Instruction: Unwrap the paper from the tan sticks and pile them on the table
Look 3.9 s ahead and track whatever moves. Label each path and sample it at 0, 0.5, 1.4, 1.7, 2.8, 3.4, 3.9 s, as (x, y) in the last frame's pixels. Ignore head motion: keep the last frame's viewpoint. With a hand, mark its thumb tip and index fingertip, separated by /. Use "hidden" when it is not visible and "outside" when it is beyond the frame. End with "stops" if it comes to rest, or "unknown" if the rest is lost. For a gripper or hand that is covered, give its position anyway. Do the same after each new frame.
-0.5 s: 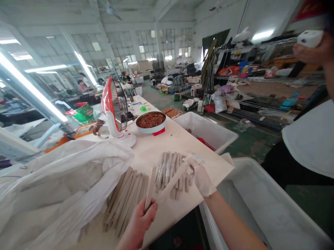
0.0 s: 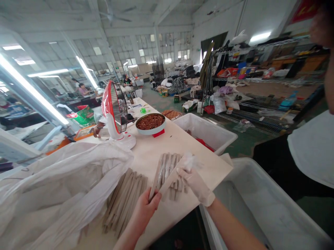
flat tan stick: (170, 180) (172, 180) (158, 172) hidden hidden hidden hidden
flat tan stick: (155, 183) (157, 185) (157, 169) (157, 166) (163, 188) (167, 186) (163, 169)
left hand: (161, 194)/(157, 199) (162, 194)/(159, 200) (154, 172)/(155, 172) (160, 170)/(161, 175) (164, 191)/(162, 187) (161, 191)/(160, 199) (159, 179)/(160, 182)
right hand: (177, 171)/(176, 170) (178, 171)/(171, 174) (180, 162)/(176, 162) (178, 163)/(172, 163) (173, 179)/(174, 178) (176, 171)/(173, 177) (175, 169)/(172, 173)

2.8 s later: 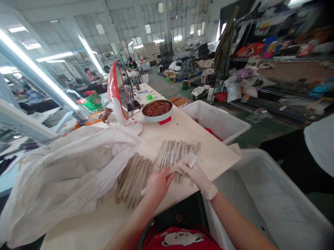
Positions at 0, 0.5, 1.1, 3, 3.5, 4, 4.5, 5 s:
flat tan stick: (170, 172) (174, 171) (170, 155) hidden hidden hidden hidden hidden
flat tan stick: hidden hidden hidden hidden (164, 174) (169, 170) (169, 168) (173, 161)
left hand: (171, 175)/(168, 171) (168, 175)/(166, 182) (165, 164)/(167, 166) unknown
right hand: (180, 164)/(182, 164) (184, 157)/(181, 163) (183, 156)/(179, 159) (181, 165)/(180, 168) (179, 157)/(178, 166) (165, 174)/(165, 176) (173, 160)/(165, 165) (175, 156)/(167, 156)

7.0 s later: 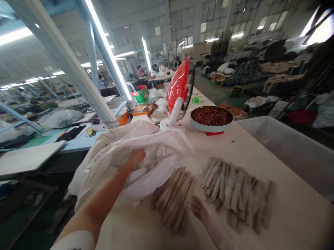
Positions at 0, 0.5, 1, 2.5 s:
large white plastic sack: hidden (131, 166) (124, 172) (129, 174)
right hand: (199, 197)/(190, 197) (183, 188)/(175, 187) (171, 174)/(166, 174) outside

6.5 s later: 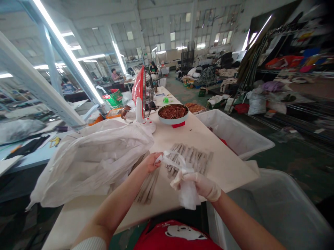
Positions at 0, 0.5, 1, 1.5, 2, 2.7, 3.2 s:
bunch of translucent white paper wrappers: (187, 183) (191, 175) (178, 186) (185, 185) (170, 176) (142, 180) hidden
long white paper strips: hidden hidden hidden hidden hidden (92, 151) (121, 162)
left hand: (164, 153)/(160, 155) (170, 158)/(169, 161) (174, 156)/(176, 157) (143, 158)/(145, 157) (112, 159)/(109, 155) (91, 150)/(89, 157) (124, 159)/(118, 166)
right hand: (183, 180)/(179, 184) (187, 166)/(184, 166) (168, 184)/(171, 193) (182, 172)/(180, 177) (167, 167)/(170, 165) (141, 168)/(142, 168) unknown

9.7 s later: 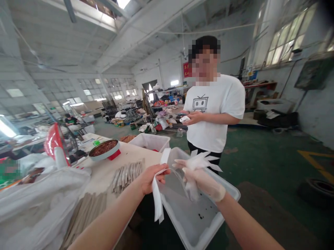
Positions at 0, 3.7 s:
bunch of translucent white paper wrappers: (195, 174) (196, 192)
right hand: (181, 169)/(176, 162) (194, 176)/(188, 175)

